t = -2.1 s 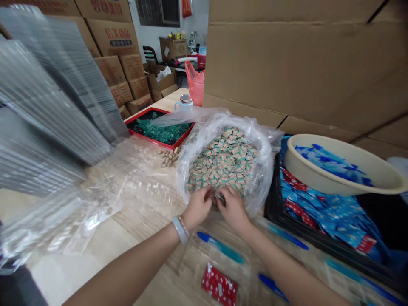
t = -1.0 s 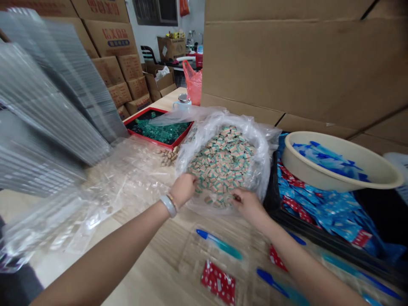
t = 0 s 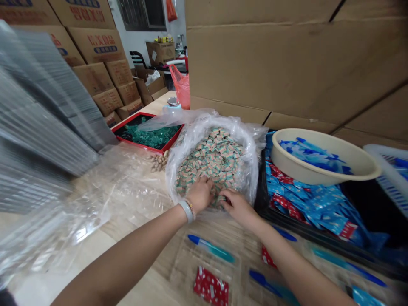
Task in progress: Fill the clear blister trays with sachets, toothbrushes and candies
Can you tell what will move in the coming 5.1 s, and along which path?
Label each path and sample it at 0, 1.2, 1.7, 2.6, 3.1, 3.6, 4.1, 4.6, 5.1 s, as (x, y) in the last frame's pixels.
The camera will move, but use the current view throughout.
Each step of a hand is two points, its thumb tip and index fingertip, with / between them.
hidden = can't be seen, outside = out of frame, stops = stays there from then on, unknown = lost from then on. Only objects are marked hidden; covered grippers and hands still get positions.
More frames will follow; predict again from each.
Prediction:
small stack of beige and teal candies: hidden hidden hidden hidden (216, 195) (217, 191) (182, 242) (185, 276) (183, 276)
small stack of beige and teal candies: (224, 200) (225, 203) (228, 201) (223, 203) (222, 203) (222, 201) (268, 238) outside outside
left hand: (212, 195)/(215, 189) (213, 188)/(215, 186) (214, 194)/(218, 191) (216, 198)/(222, 191) (216, 198)/(220, 196) (218, 198)/(219, 198) (188, 240)/(196, 237) (183, 286)/(188, 289) (179, 288)/(190, 278)
right hand: (223, 201)/(218, 198) (224, 206)/(219, 203) (226, 204)/(220, 201) (224, 205)/(218, 202) (223, 206)/(218, 203) (225, 203)/(218, 200) (250, 228)/(244, 221) outside outside

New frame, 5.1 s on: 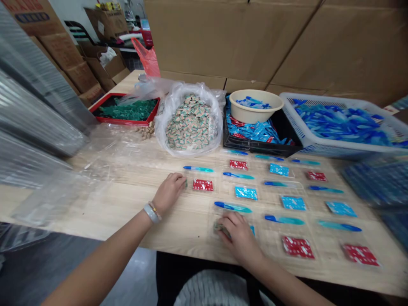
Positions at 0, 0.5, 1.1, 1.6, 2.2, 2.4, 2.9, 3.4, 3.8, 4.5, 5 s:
left hand: (184, 185)/(189, 181) (181, 185)/(184, 180) (177, 142)/(179, 145) (181, 146)/(182, 145) (185, 150)/(185, 148) (184, 149)/(185, 147) (184, 147)/(189, 146) (187, 148)/(190, 147) (186, 143)/(188, 144) (188, 153)/(189, 151) (188, 146)/(192, 148)
right hand: (222, 229)/(217, 227) (208, 202)/(204, 199) (197, 142)/(198, 147) (191, 142)/(188, 143) (193, 146)/(189, 147) (192, 146)/(189, 148) (193, 147)/(191, 147) (191, 147)/(191, 149) (192, 145)/(190, 147) (196, 151)/(194, 149) (191, 148)/(191, 146)

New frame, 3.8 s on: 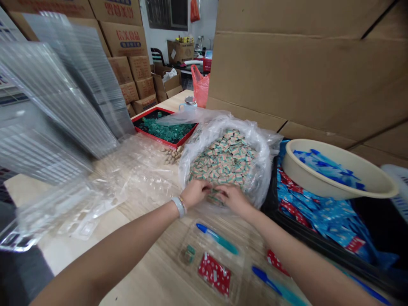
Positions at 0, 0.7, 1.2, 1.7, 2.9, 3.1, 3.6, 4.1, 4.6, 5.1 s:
left hand: (211, 191)/(213, 192) (210, 204)/(212, 199) (213, 196)/(216, 200) (205, 194)/(209, 194) (208, 201)/(213, 200) (206, 200)/(212, 199) (205, 196)/(209, 197) (202, 191)/(209, 189) (202, 195)/(207, 196) (201, 195)/(205, 195)
right hand: (217, 195)/(214, 195) (222, 205)/(219, 203) (215, 199)/(217, 197) (220, 195)/(218, 194) (218, 198)/(216, 197) (220, 200)/(218, 199) (213, 195)/(208, 194) (216, 190)/(214, 193) (213, 197)/(215, 200) (212, 198)/(210, 194)

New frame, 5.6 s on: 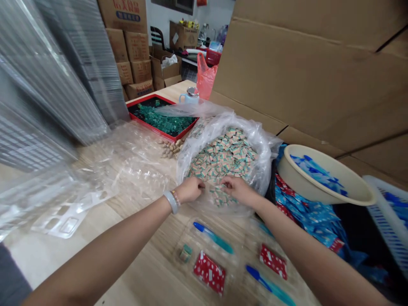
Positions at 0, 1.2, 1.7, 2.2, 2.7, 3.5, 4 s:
small stack of beige and teal candies: hidden hidden (210, 184) (209, 187) (210, 191) (207, 185) (252, 231)
small stack of beige and teal candies: hidden hidden (221, 186) (218, 190) (218, 194) (215, 189) (298, 254)
left hand: (202, 192)/(206, 192) (208, 192)/(212, 192) (212, 191)/(213, 192) (212, 193)/(219, 194) (209, 192)/(213, 192) (211, 189)/(210, 190) (260, 242)/(262, 239)

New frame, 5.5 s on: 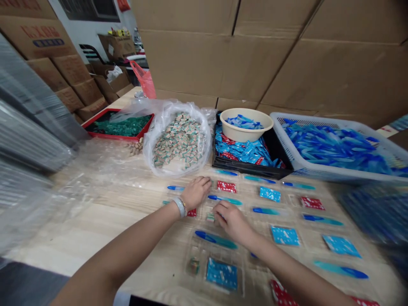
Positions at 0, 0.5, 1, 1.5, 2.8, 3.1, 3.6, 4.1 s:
left hand: (210, 191)/(214, 184) (209, 188)/(213, 183) (178, 166)/(181, 160) (175, 157)/(176, 155) (179, 168)/(179, 168) (175, 167)/(179, 167) (178, 168)/(179, 165) (175, 166)/(179, 165)
right hand: (216, 214)/(214, 219) (220, 192)/(219, 196) (191, 155)/(192, 160) (185, 156)/(185, 155) (187, 164)/(185, 164) (183, 169)/(181, 168) (187, 168)/(184, 167) (187, 169)/(184, 169)

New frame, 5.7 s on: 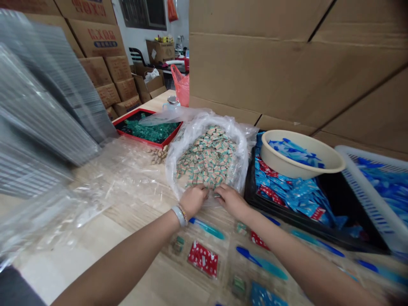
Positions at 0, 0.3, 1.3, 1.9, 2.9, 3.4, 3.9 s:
small stack of beige and teal candies: (215, 195) (214, 193) (202, 183) (204, 191) stops
left hand: (207, 196)/(208, 196) (208, 198)/(208, 198) (190, 185)/(191, 183) (188, 182)/(189, 182) (189, 191)/(194, 183) (191, 185)/(192, 182) (194, 192)/(198, 189)
right hand: (219, 197)/(214, 196) (217, 196)/(212, 194) (201, 184)/(199, 182) (204, 192)/(202, 192) stops

